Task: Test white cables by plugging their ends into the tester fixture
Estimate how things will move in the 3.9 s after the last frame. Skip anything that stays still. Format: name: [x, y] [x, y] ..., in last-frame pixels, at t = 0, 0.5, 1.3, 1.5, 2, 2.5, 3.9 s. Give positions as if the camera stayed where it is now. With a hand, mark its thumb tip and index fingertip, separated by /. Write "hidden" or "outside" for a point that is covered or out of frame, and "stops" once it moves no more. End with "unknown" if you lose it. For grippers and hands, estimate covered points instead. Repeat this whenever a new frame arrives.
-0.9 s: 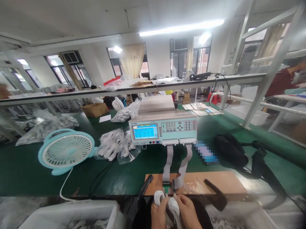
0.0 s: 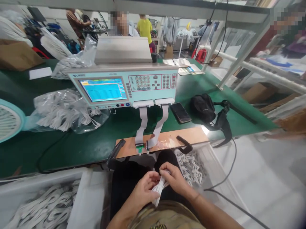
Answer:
coiled white cable: [159, 188] [149, 193] [149, 171] [149, 170] [146, 169] [145, 168] [144, 171]
left hand: [161, 192]/[160, 176] [149, 178]/[148, 179] [145, 163]/[146, 161] [145, 162]/[147, 161] [141, 161]/[139, 170] [141, 157]/[145, 161] outside
right hand: [161, 170]/[160, 171] [153, 188]/[151, 187] [149, 159]/[151, 162] [149, 159]/[150, 162] [147, 157]/[150, 161] [146, 156]/[149, 161] [144, 156]/[147, 162]

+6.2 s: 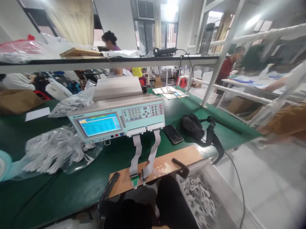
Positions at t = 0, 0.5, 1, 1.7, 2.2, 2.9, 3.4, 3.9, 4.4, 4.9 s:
coiled white cable: hidden hidden [144, 228] [142, 205] [142, 204] [142, 204] [142, 205] [141, 204] [142, 204] hidden
coiled white cable: hidden hidden hidden hidden hidden hidden hidden outside [130, 228] outside

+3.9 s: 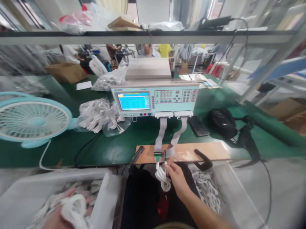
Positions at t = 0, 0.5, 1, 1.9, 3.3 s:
coiled white cable: [75, 211] [152, 192] [162, 202] [169, 188] [166, 181]
left hand: [75, 196]/[78, 191] [158, 164]/[158, 169] [161, 176]/[166, 175] [168, 173]/[167, 177] [158, 166]/[161, 169]
right hand: [165, 164]/[164, 170] [165, 164]/[166, 171] [201, 182]/[199, 181] [171, 176]/[171, 182] [166, 164]/[165, 169]

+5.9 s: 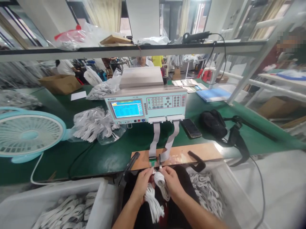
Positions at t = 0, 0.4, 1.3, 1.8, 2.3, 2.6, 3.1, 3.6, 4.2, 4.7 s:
coiled white cable: [162, 184] [185, 194] hidden hidden hidden hidden hidden hidden hidden hidden
coiled white cable: [153, 204] [159, 220] [161, 213] outside outside [162, 187] [161, 184] [158, 183] stops
left hand: [156, 167]/[157, 175] [157, 178]/[160, 184] unknown
right hand: [161, 168]/[162, 175] [181, 180]/[184, 186] [162, 205]/[164, 208] outside [155, 228]/outside [160, 175]/[159, 180] [160, 170]/[158, 174] [159, 168]/[158, 174] [159, 168]/[159, 175] [158, 169]/[157, 170]

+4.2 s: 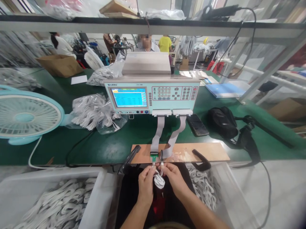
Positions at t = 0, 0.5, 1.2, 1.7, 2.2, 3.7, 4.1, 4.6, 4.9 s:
coiled white cable: hidden hidden hidden hidden [119, 199] [162, 206] [161, 191] [163, 182] [163, 182]
coiled white cable: hidden hidden hidden hidden [111, 228] outside [157, 220] [159, 206] [153, 206]
left hand: [155, 168]/[157, 172] [105, 183]/[109, 180] outside outside [121, 180]/[128, 179] [163, 197]/[164, 198] [161, 182]/[160, 187] [157, 173]/[157, 180] [156, 173]/[153, 183]
right hand: [161, 166]/[160, 172] [159, 166]/[158, 167] [159, 167]/[158, 167] unknown

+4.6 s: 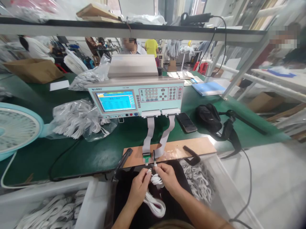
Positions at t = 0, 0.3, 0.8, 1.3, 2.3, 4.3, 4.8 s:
coiled white cable: [155, 204] [149, 205] [149, 204] [155, 197] [159, 193] [160, 190] [159, 184]
left hand: [151, 173]/[152, 179] [149, 173]/[148, 183] [149, 172]/[147, 182] [147, 169]/[148, 178] [148, 169]/[150, 175] [150, 175]/[153, 176] [150, 189]/[149, 178]
right hand: [155, 167]/[155, 173] [155, 166]/[154, 172] [154, 167]/[152, 171] [153, 165]/[153, 169] [154, 165]/[154, 170] [163, 187]/[164, 186] [164, 189]/[163, 186]

